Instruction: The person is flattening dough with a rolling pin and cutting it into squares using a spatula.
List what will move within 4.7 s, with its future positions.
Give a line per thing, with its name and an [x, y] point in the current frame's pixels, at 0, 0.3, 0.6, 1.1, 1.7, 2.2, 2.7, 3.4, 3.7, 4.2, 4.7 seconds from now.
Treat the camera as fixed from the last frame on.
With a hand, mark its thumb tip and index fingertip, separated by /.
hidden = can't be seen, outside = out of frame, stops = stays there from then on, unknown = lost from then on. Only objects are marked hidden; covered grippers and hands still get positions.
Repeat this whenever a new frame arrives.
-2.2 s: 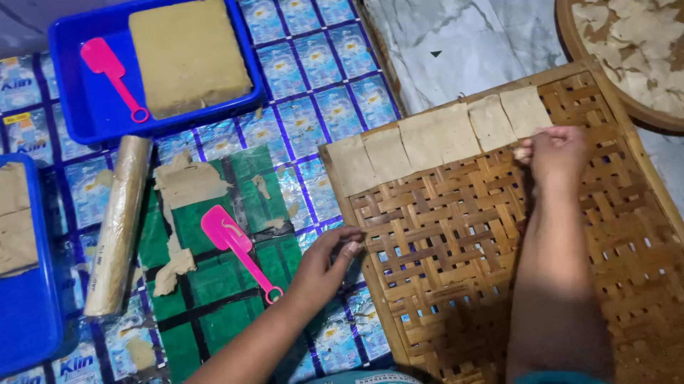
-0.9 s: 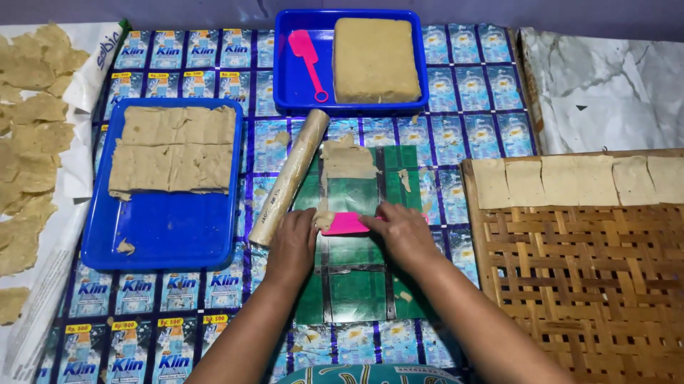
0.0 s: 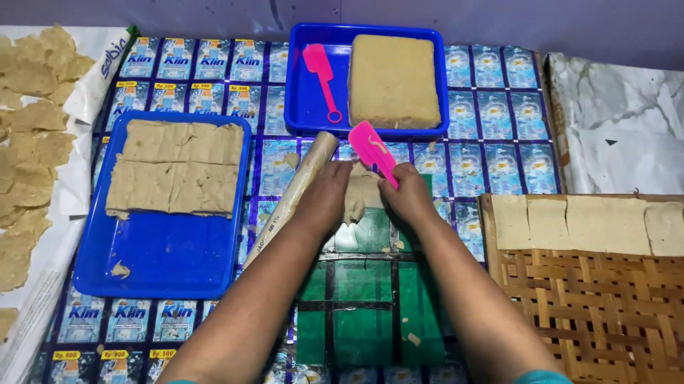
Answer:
plastic-wrapped rolling pin: [291, 199] [291, 199] [291, 199] [327, 220] [362, 207] [363, 203] [361, 201] [354, 219] [355, 230] [357, 259] [351, 257]
pink plastic spatula: [386, 169] [385, 172] [390, 215] [313, 312] stops
ragged sheet of dough: [361, 192] [357, 196] [352, 196] [355, 229] stops
left hand: [342, 185]/[353, 160] [345, 204]/[355, 190] [327, 205]/[334, 184] [330, 243]/[336, 204] [332, 190]/[321, 196] [330, 179]/[322, 192] [330, 179]/[320, 185] [319, 195]/[322, 174] [326, 216]/[319, 193] [330, 275]/[328, 244] [321, 247]/[312, 224]
right hand: [381, 184]/[388, 182] [378, 196]/[388, 191] [402, 229]/[394, 215] [390, 192]/[393, 169] [396, 180]/[405, 187] [397, 176]/[400, 185] [394, 178]/[403, 187] [378, 191]/[384, 161] [378, 217]/[386, 188] [383, 280]/[402, 239] [376, 260]/[406, 228]

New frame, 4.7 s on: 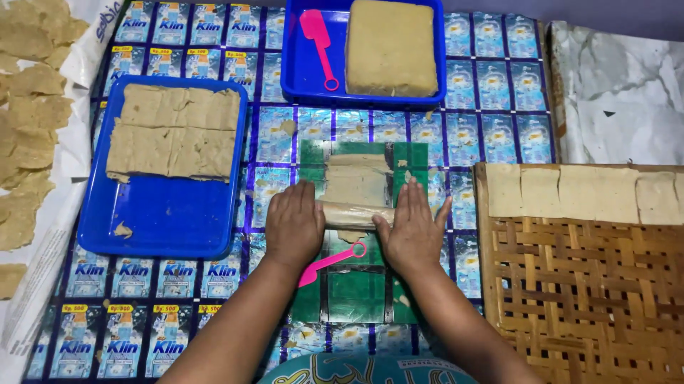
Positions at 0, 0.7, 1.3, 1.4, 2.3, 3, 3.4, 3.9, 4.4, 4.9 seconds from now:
plastic-wrapped rolling pin: [351, 215] [340, 179] [342, 187] [342, 193] [342, 167] [341, 188] [347, 208] [299, 154] [279, 159] [282, 164]
pink plastic spatula: [320, 265] [320, 265] [320, 265] [320, 265] [320, 265] [320, 265] [320, 265] [304, 265] [352, 237] [418, 164]
left hand: [320, 202]/[313, 181] [308, 139]/[300, 118] [311, 167]/[302, 143] [312, 179]/[302, 156] [308, 122]/[297, 96] [314, 185]/[305, 160] [323, 221]/[309, 193] [299, 207]/[274, 185] [281, 199]/[258, 182] [292, 218]/[272, 191]
right hand: [374, 217]/[404, 186] [373, 142]/[381, 114] [369, 168]/[381, 140] [369, 180]/[385, 151] [367, 119]/[378, 92] [369, 180]/[386, 151] [375, 211]/[391, 180] [311, 268]/[306, 258] [360, 245]/[352, 235] [422, 165]/[426, 167]

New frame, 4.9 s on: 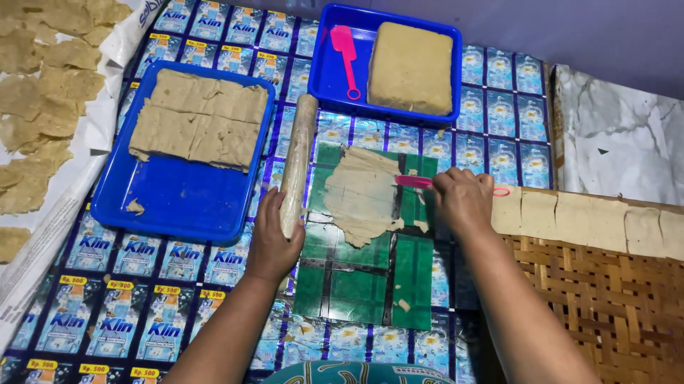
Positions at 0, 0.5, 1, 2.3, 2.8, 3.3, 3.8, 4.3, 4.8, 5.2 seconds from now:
pink plastic spatula: [431, 185] [420, 178] [401, 171] [419, 207] [413, 210] [374, 207] [410, 222] [394, 208] [378, 207] [393, 211]
right hand: [432, 186]/[436, 188] [427, 181]/[429, 184] [405, 174]/[410, 177] [429, 210]/[433, 214] [419, 217]/[426, 216] [380, 210]/[386, 214] [411, 229]/[419, 233] [395, 214]/[396, 208] [385, 212]/[385, 210] [402, 216]/[403, 216]

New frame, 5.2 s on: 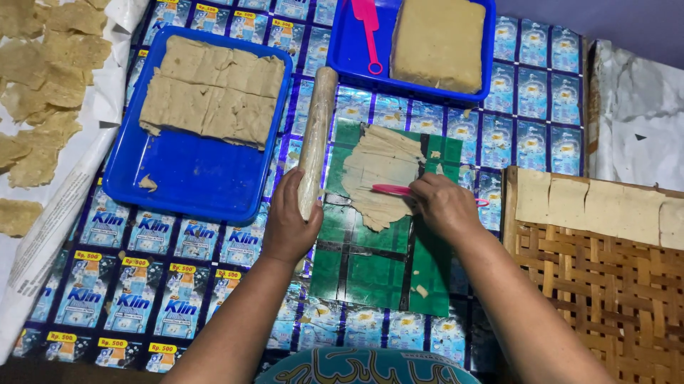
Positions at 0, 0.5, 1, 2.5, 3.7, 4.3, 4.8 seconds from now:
pink plastic spatula: [411, 193] [437, 197] [444, 217] [371, 216] [393, 191] [465, 207] [452, 204]
right hand: [419, 199]/[420, 199] [447, 205]/[446, 204] [439, 221]/[448, 224] [368, 218]/[375, 219] [390, 195]/[396, 185] [453, 219]/[456, 195] [443, 220]/[442, 198]

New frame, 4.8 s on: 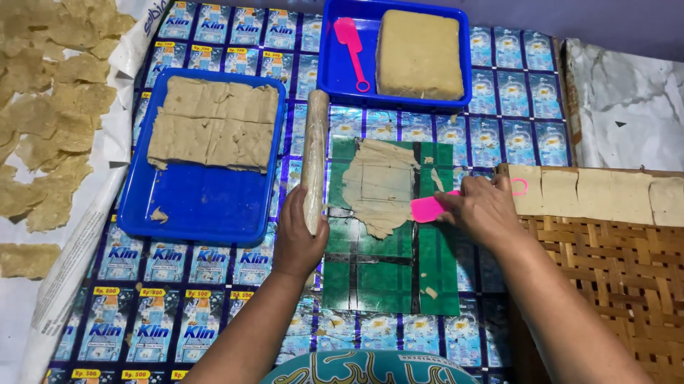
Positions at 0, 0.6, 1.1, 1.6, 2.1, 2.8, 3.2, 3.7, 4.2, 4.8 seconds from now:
pink plastic spatula: [449, 203] [417, 214] [433, 230] [407, 223] [375, 230] [367, 230] [435, 210] [424, 199] [444, 201] [422, 207]
right hand: [443, 219]/[439, 198] [409, 221]/[401, 201] [417, 244]/[420, 221] [408, 228]/[406, 227] [377, 243]/[369, 229] [368, 240]/[361, 225] [432, 216]/[435, 215] [423, 203]/[429, 206] [440, 205]/[441, 208] [419, 209]/[425, 215]

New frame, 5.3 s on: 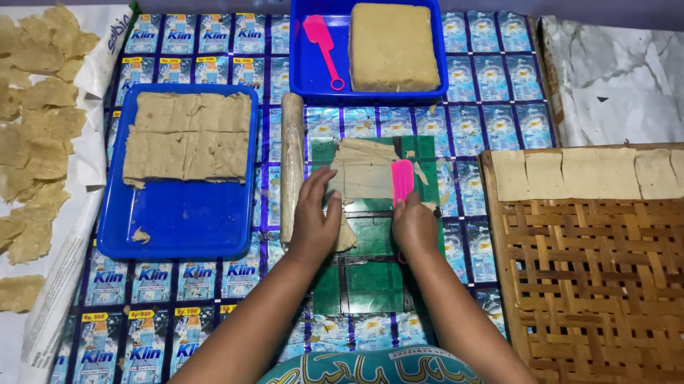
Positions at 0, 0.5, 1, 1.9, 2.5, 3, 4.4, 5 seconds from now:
pink plastic spatula: [403, 199] [376, 202] [390, 203] [398, 217] [398, 217] [398, 217] [398, 217] [392, 213]
thin dough square: [368, 181] [365, 182] [363, 184] [415, 212] outside outside outside hidden
left hand: [337, 196]/[337, 172] [345, 161]/[367, 174] [322, 158]/[360, 174] [368, 163]/[391, 192] [470, 255]/[471, 226] [475, 252]/[473, 227] [456, 237]/[451, 205] [325, 230]/[321, 210]
right hand: [399, 203]/[406, 208] [375, 210]/[379, 205] [391, 221]/[396, 207] [445, 215]/[439, 213] outside outside [526, 224]/[529, 213] [394, 239]/[400, 239]

